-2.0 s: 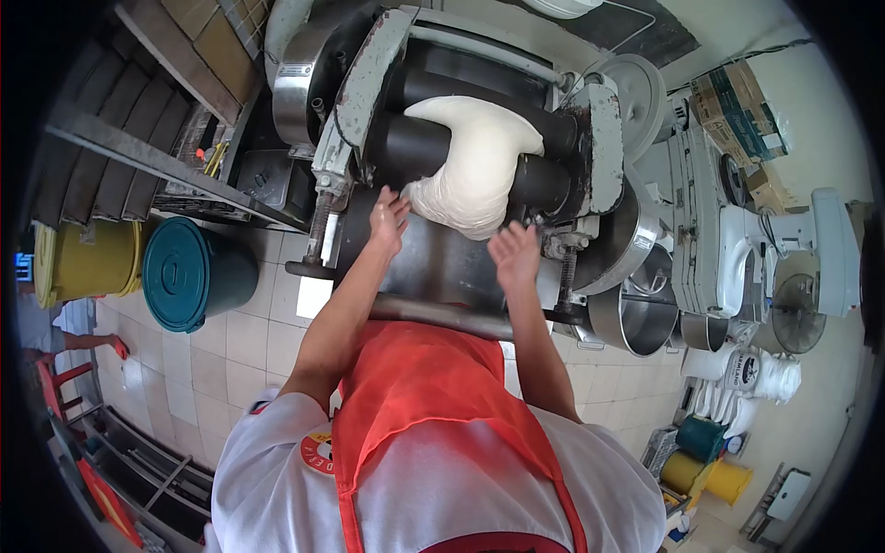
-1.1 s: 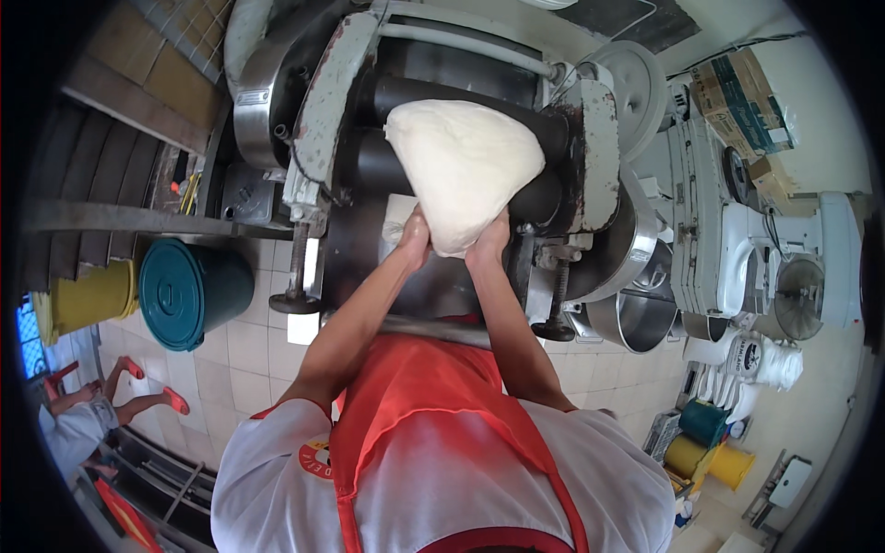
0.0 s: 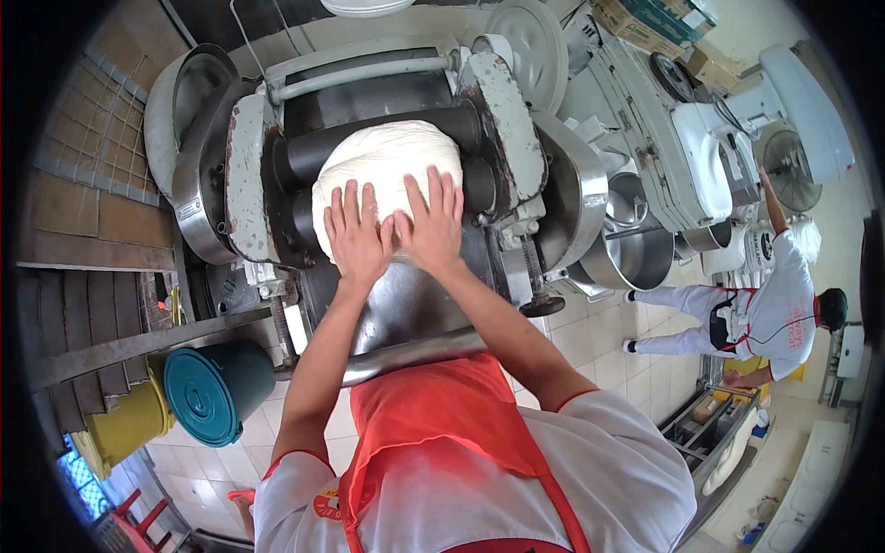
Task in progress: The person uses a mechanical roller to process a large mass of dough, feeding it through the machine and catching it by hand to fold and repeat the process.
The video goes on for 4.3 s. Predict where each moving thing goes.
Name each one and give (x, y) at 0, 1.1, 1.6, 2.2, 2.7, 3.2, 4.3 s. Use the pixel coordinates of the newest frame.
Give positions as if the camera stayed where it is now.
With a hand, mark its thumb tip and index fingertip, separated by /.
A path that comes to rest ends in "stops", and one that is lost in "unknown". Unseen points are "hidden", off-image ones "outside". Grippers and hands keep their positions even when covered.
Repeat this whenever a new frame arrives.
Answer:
large mass of white dough: (387, 182) (387, 207) (376, 203) (391, 197) (384, 196) (389, 193) (392, 185)
left hand: (391, 210)/(368, 180) (353, 214)/(371, 208) (332, 241)/(341, 232) (366, 211)/(377, 212) (363, 229)/(379, 224) (328, 281)/(349, 278) (381, 226)/(391, 220)
right hand: (400, 202)/(411, 168) (421, 218)/(421, 221) (422, 212)/(404, 210) (429, 211)/(416, 219) (418, 206)/(405, 210) (479, 236)/(457, 244) (426, 210)/(413, 212)

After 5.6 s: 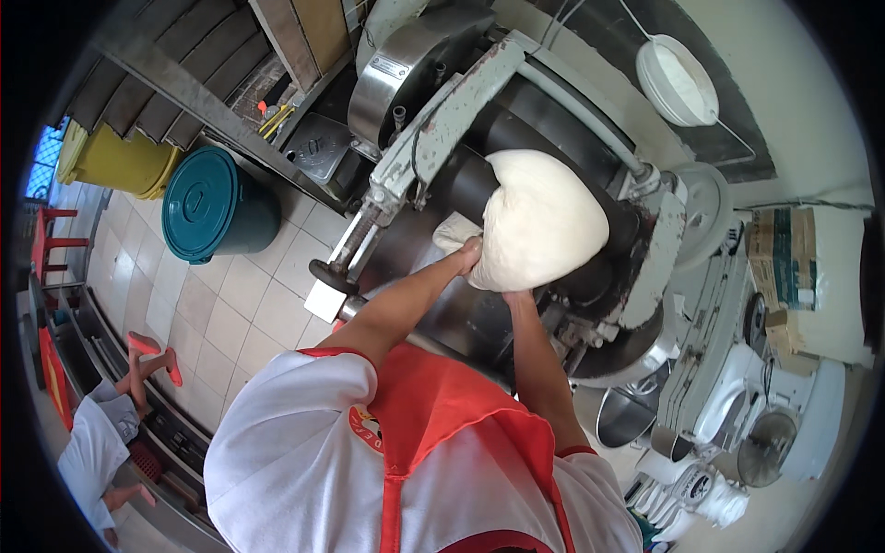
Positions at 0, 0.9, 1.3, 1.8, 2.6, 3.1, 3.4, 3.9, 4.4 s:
large mass of white dough: (536, 221) (531, 229) (533, 221) (534, 226) (520, 216) (527, 220) (528, 225) (530, 222) (538, 230)
left hand: (495, 230)/(503, 237) (480, 221)/(481, 227) (492, 225)/(505, 232) (454, 224)/(444, 237) (485, 218)/(498, 222) (430, 233)/(431, 249) (449, 212)/(438, 231) (487, 228)/(493, 240) (506, 224)/(515, 230)
right hand: (530, 247)/(514, 232) (528, 254)/(512, 244) (535, 258)/(522, 245) (512, 295)/(487, 300) (539, 251)/(525, 237) (515, 314)/(492, 314) (510, 275)/(492, 280) (517, 263)/(507, 252) (570, 266)/(556, 251)

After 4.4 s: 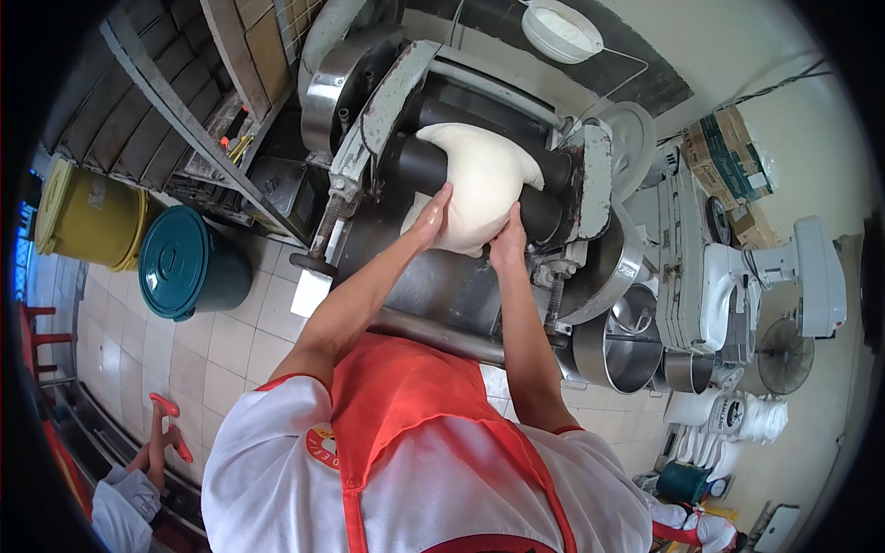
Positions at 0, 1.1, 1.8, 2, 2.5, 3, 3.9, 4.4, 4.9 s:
large mass of white dough: (478, 184) (467, 187) (470, 166) (473, 178) (467, 181) (467, 187) (473, 208) (468, 195) (470, 192)
left hand: (448, 183)/(459, 193) (440, 210)/(451, 216) (492, 201)/(461, 165) (509, 158)/(481, 126) (478, 160)/(469, 132) (476, 132)/(453, 115) (416, 211)/(418, 224) (437, 216)/(445, 223) (404, 182)/(424, 180)
right hand: (517, 206)/(501, 200) (477, 222)/(470, 217) (477, 189)/(510, 172) (491, 148)/(515, 141) (494, 157)/(505, 142) (499, 142)/(509, 133) (481, 248)/(473, 252) (476, 220)/(464, 220) (537, 217)/(523, 203)

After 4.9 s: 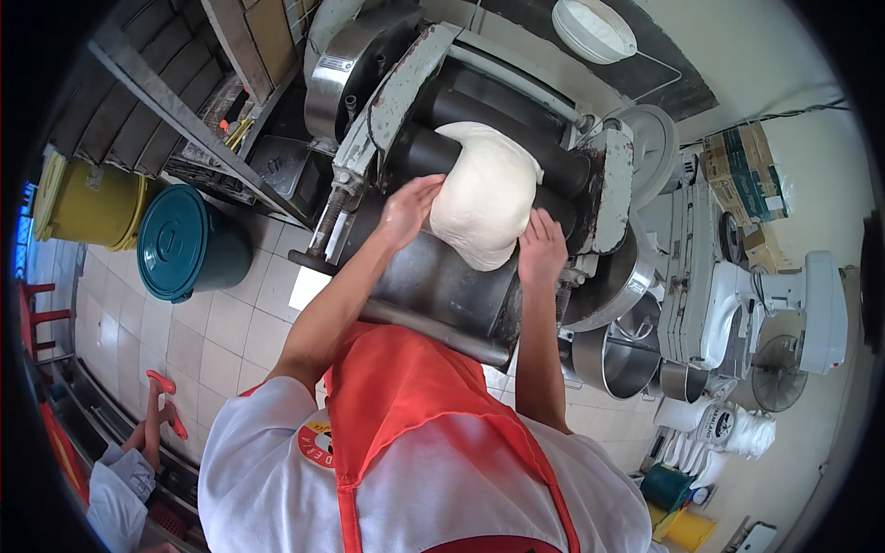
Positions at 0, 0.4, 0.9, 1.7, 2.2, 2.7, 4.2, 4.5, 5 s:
left hand: (418, 178)/(439, 177) (404, 206)/(406, 227) (439, 210)/(444, 218) (391, 222)/(395, 236) (437, 186)/(432, 198) (447, 194)/(459, 203) (459, 199)/(472, 205) (439, 187)/(453, 186) (379, 226)/(384, 235)
right hand: (554, 226)/(540, 210) (499, 274)/(480, 277) (494, 219)/(477, 213) (491, 267)/(477, 273) (493, 223)/(483, 221) (506, 217)/(491, 209) (491, 221)/(481, 212) (493, 214)/(485, 202) (497, 269)/(490, 275)

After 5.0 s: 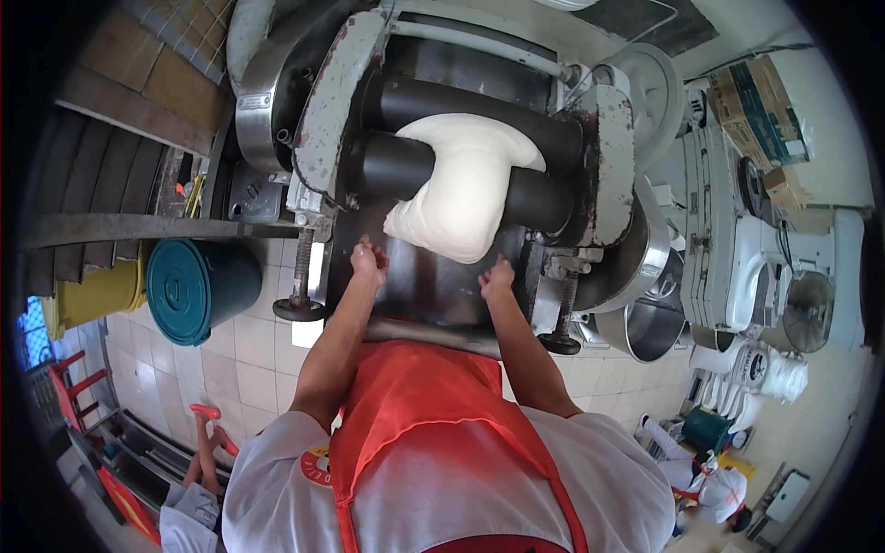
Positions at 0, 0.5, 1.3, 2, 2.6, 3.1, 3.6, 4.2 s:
large mass of white dough: (462, 185) (459, 180) (452, 174) (477, 169) (472, 162) (460, 170) (468, 175) (468, 169)
left hand: (365, 236)/(372, 243) (400, 206)/(406, 214) (418, 191)/(432, 195) (382, 233)/(388, 245) (422, 190)/(426, 189) (416, 187)/(436, 189) (346, 213)/(371, 208) (422, 181)/(421, 184)
right hand: (500, 253)/(494, 259) (480, 234)/(471, 237) (488, 203)/(471, 196) (478, 269)/(465, 277) (479, 201)/(472, 196) (495, 197)/(477, 191) (545, 250)/(530, 244) (492, 192)/(477, 189)

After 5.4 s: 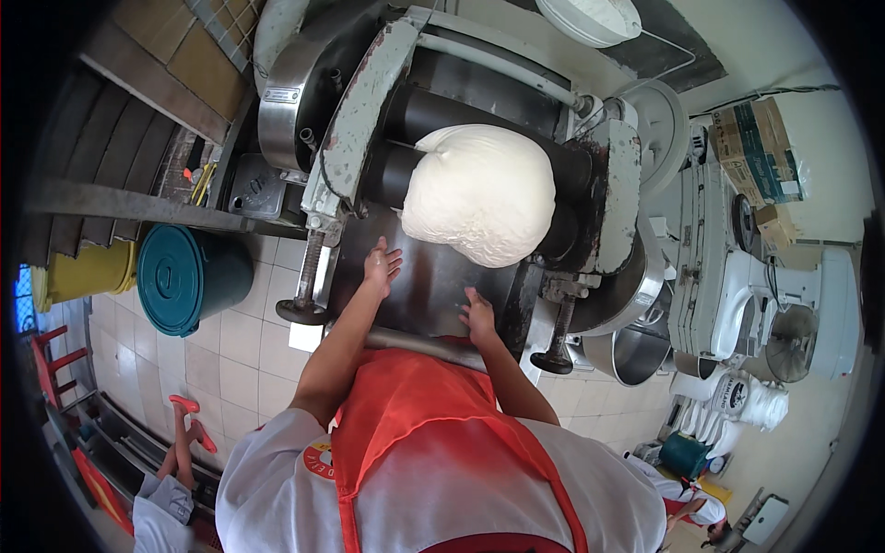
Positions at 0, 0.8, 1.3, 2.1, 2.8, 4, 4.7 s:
large mass of white dough: (481, 192) (486, 198) (469, 213) (466, 194) (466, 204) (471, 194) (474, 203)
left hand: (382, 238)/(386, 244) (444, 224)/(451, 224) (421, 203)/(451, 193) (428, 203)/(426, 203) (427, 196)/(451, 196) (434, 215)/(443, 221) (386, 223)/(402, 221)
right hand: (472, 289)/(472, 286) (490, 228)/(477, 222) (537, 225)/(527, 211) (494, 221)/(476, 212) (518, 212)/(499, 202) (480, 236)/(468, 229) (541, 267)/(526, 257)

